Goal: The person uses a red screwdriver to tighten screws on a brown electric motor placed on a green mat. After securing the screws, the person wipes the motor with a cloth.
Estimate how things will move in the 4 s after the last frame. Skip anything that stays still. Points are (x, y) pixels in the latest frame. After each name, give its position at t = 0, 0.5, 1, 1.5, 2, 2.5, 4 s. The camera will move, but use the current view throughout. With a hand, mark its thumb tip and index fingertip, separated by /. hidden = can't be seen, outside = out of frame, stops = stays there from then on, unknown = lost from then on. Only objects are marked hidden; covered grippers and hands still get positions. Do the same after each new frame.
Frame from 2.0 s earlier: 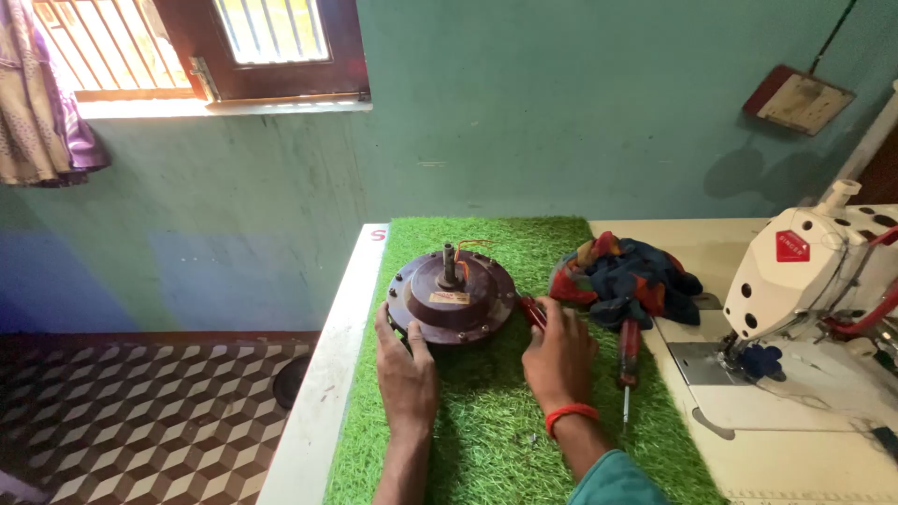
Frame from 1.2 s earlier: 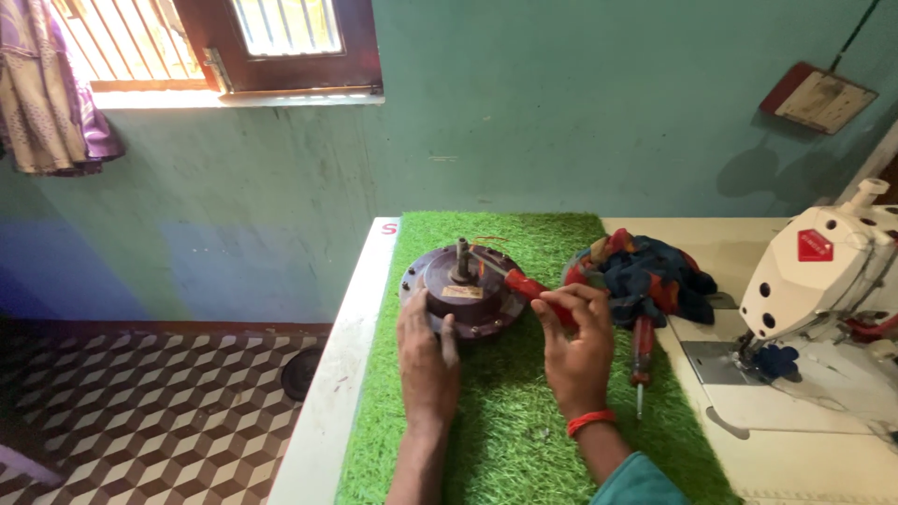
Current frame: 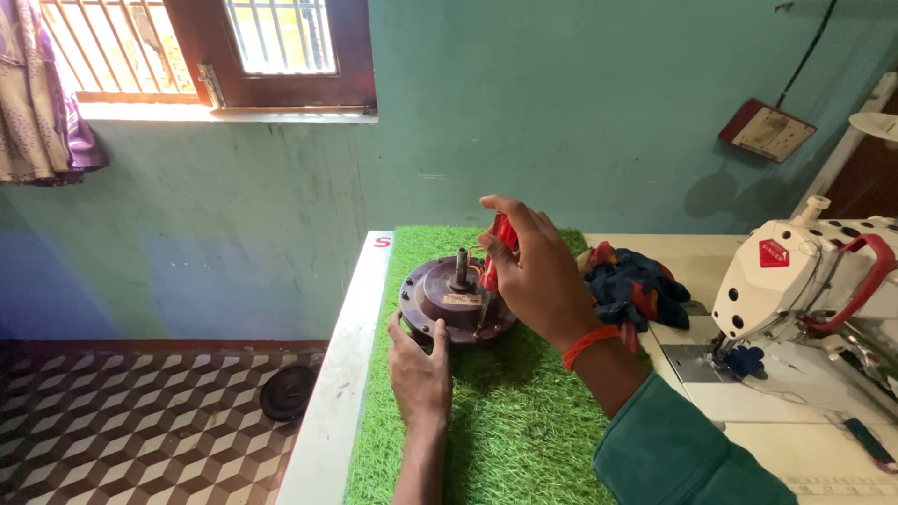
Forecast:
bright red screwdriver: (494, 264) (483, 310) (482, 350) (484, 333) (505, 341) (529, 354) (532, 371)
metal screwdriver shaft: (483, 310) (424, 306) (441, 320) (473, 269) (528, 278) (540, 313) (550, 313)
left hand: (440, 324)/(397, 315) (420, 311)/(429, 315) (452, 327)/(458, 318) (456, 329)/(470, 326) (511, 355)/(507, 355) (540, 364)/(523, 366) (549, 392)/(534, 383)
right hand: (479, 237)/(486, 199) (505, 298)/(512, 298) (474, 365)/(480, 339) (485, 315)/(476, 310) (513, 301)/(500, 313) (532, 315)/(526, 321) (548, 317)/(545, 322)

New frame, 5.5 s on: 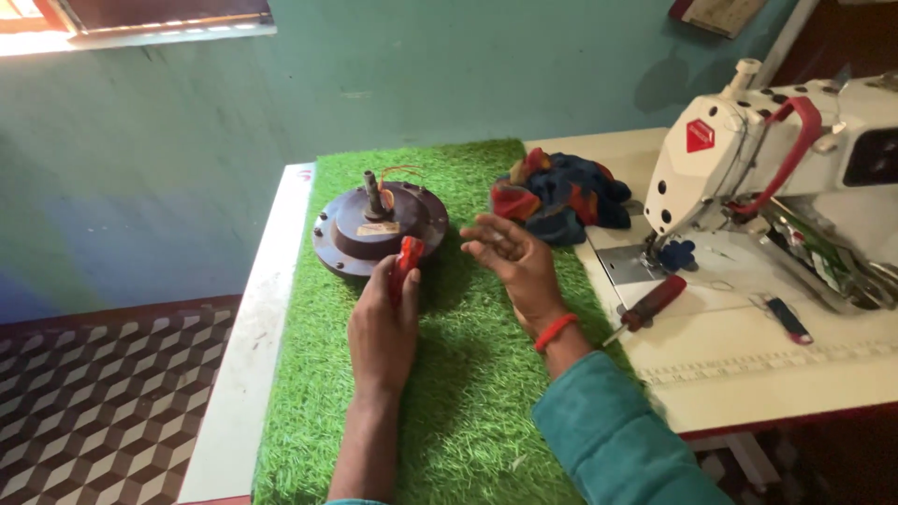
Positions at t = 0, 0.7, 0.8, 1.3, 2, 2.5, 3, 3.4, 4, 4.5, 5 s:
bright red screwdriver: (407, 261) (436, 279) (435, 280) (435, 280) (404, 265) (402, 266) (402, 268) (407, 262) (400, 264) (395, 267) (370, 266)
metal screwdriver shaft: (494, 244) (505, 229) (506, 228) (493, 231) (406, 185) (391, 192) (402, 191) (403, 190) (397, 189) (386, 199) (363, 186)
left hand: (412, 274)/(396, 254) (428, 296)/(429, 262) (430, 299)/(429, 266) (428, 296)/(428, 266) (408, 283)/(402, 252) (404, 286)/(405, 254) (409, 286)/(408, 254) (411, 285)/(412, 253) (417, 284)/(403, 253) (410, 278)/(401, 259) (353, 273)/(362, 255)
right hand: (479, 248)/(477, 222) (492, 233)/(488, 222) (490, 234)/(486, 223) (474, 249)/(474, 240) (393, 225)/(395, 219) (387, 232)/(380, 231) (394, 232)/(385, 231) (397, 154)/(389, 165) (388, 165)/(381, 175) (370, 164)/(365, 180) (361, 163)/(360, 173)

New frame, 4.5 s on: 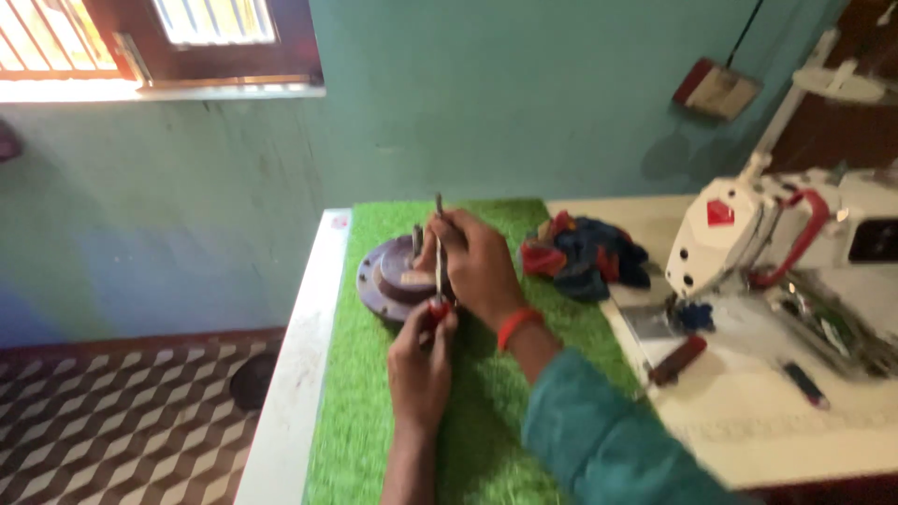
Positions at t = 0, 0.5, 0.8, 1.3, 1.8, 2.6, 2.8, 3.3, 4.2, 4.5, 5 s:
bright red screwdriver: (438, 310) (424, 309) (427, 320) (436, 313) (422, 314) (431, 318) (431, 318) (435, 318) (494, 267) (452, 227) (446, 232)
metal screwdriver shaft: (439, 248) (424, 237) (420, 252) (439, 273) (415, 264) (373, 280) (373, 281) (374, 284) (433, 286) stops
left hand: (447, 320)/(438, 302) (398, 313)/(404, 296) (392, 309)/(395, 292) (405, 306)/(403, 286) (415, 310)/(414, 299) (411, 313)/(418, 307) (411, 314)/(418, 304) (413, 312)/(418, 300) (386, 302)/(346, 289) (405, 311)/(351, 300) (410, 308)/(352, 295)
right hand: (429, 217)/(421, 230) (426, 217)/(421, 225) (417, 225)/(410, 229) (431, 261)/(426, 264) (407, 252)/(401, 251) (429, 324)/(434, 302) (427, 329)/(433, 306) (434, 326)/(440, 311) (501, 252)/(512, 231) (438, 205)/(448, 172) (429, 204)/(440, 175)

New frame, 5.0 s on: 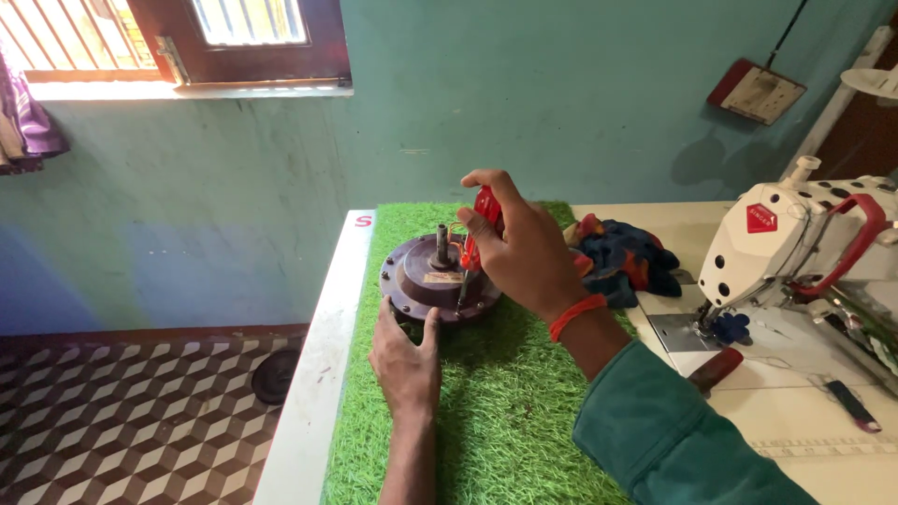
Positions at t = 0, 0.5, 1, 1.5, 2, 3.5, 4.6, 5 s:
bright red screwdriver: (477, 238) (464, 244) (468, 255) (476, 253) (464, 270) (489, 269) (491, 276) hidden
metal screwdriver shaft: (463, 289) (460, 292) (462, 297) (469, 294) (468, 311) (474, 296) (479, 302) hidden
left hand: (436, 313)/(380, 299) (435, 316)/(381, 300) (416, 297)/(365, 296) (410, 298)/(376, 276) (412, 301)/(394, 275) (445, 307)/(389, 267) (443, 310)/(401, 277) (443, 313)/(400, 276)
right hand: (461, 211)/(471, 183) (445, 227)/(448, 200) (455, 200)/(454, 227) (459, 175)/(425, 194) (439, 210)/(407, 222) (534, 179)/(513, 222) (512, 281)/(499, 275) (490, 286)/(487, 279)

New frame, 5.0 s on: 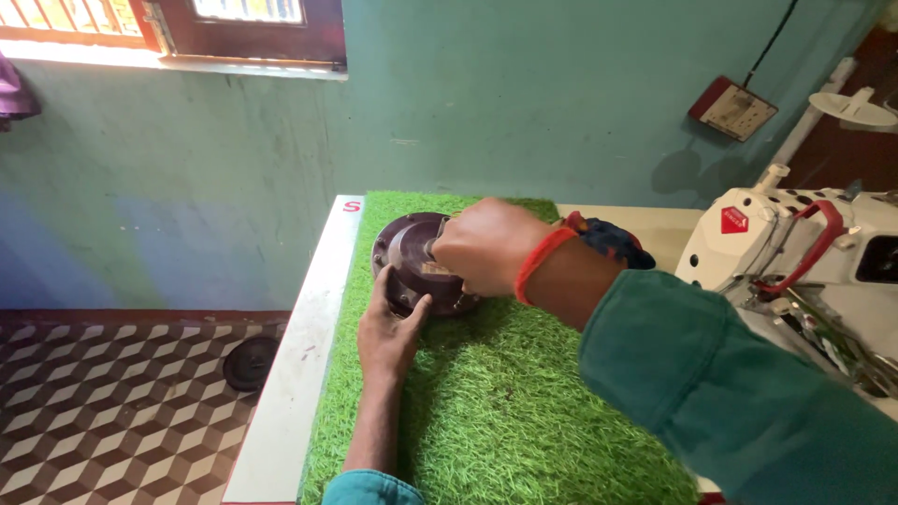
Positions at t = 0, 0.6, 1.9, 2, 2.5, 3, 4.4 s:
bright red screwdriver: hidden hidden (484, 219) (480, 223) (477, 223) (480, 218) (436, 236)
metal screwdriver shaft: hidden hidden (461, 271) (459, 272) (455, 271) (457, 266) (443, 280)
right hand: (479, 272)/(477, 265) (449, 276)/(449, 267) (463, 201)/(485, 158) (459, 205)/(479, 162) (454, 206)/(474, 162) (462, 206)/(481, 163) (426, 229)/(401, 203)

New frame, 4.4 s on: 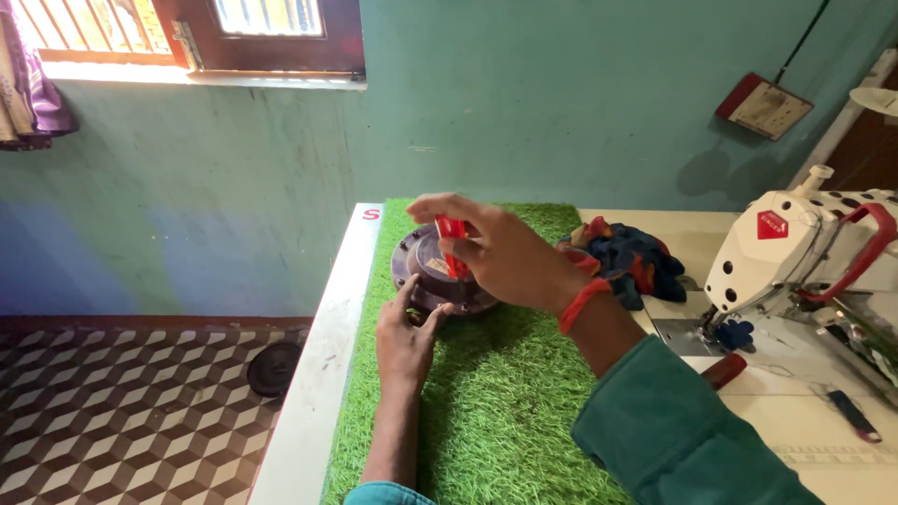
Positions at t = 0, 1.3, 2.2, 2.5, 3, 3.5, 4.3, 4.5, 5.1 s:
bright red screwdriver: (453, 248) (476, 247) (537, 222) (532, 231) (512, 229) (505, 228) (479, 228) (466, 230) (468, 229)
metal screwdriver shaft: (462, 293) (461, 293) (502, 268) (495, 279) (484, 277) (482, 275) (466, 279) (460, 278) (483, 280)
left hand: (454, 309)/(416, 277) (450, 322)/(431, 307) (437, 313)/(420, 289) (411, 291)/(391, 284) (452, 299)/(404, 276) (453, 299)/(402, 275) (458, 316)/(408, 275) (455, 309)/(401, 266) (452, 316)/(405, 269)
right hand: (443, 241)/(417, 215) (452, 244)/(467, 195) (518, 211)/(552, 174) (515, 224)/(553, 176) (491, 224)/(526, 175) (487, 228)/(518, 176) (489, 199)/(473, 171) (467, 201)/(452, 176) (448, 201)/(444, 176)

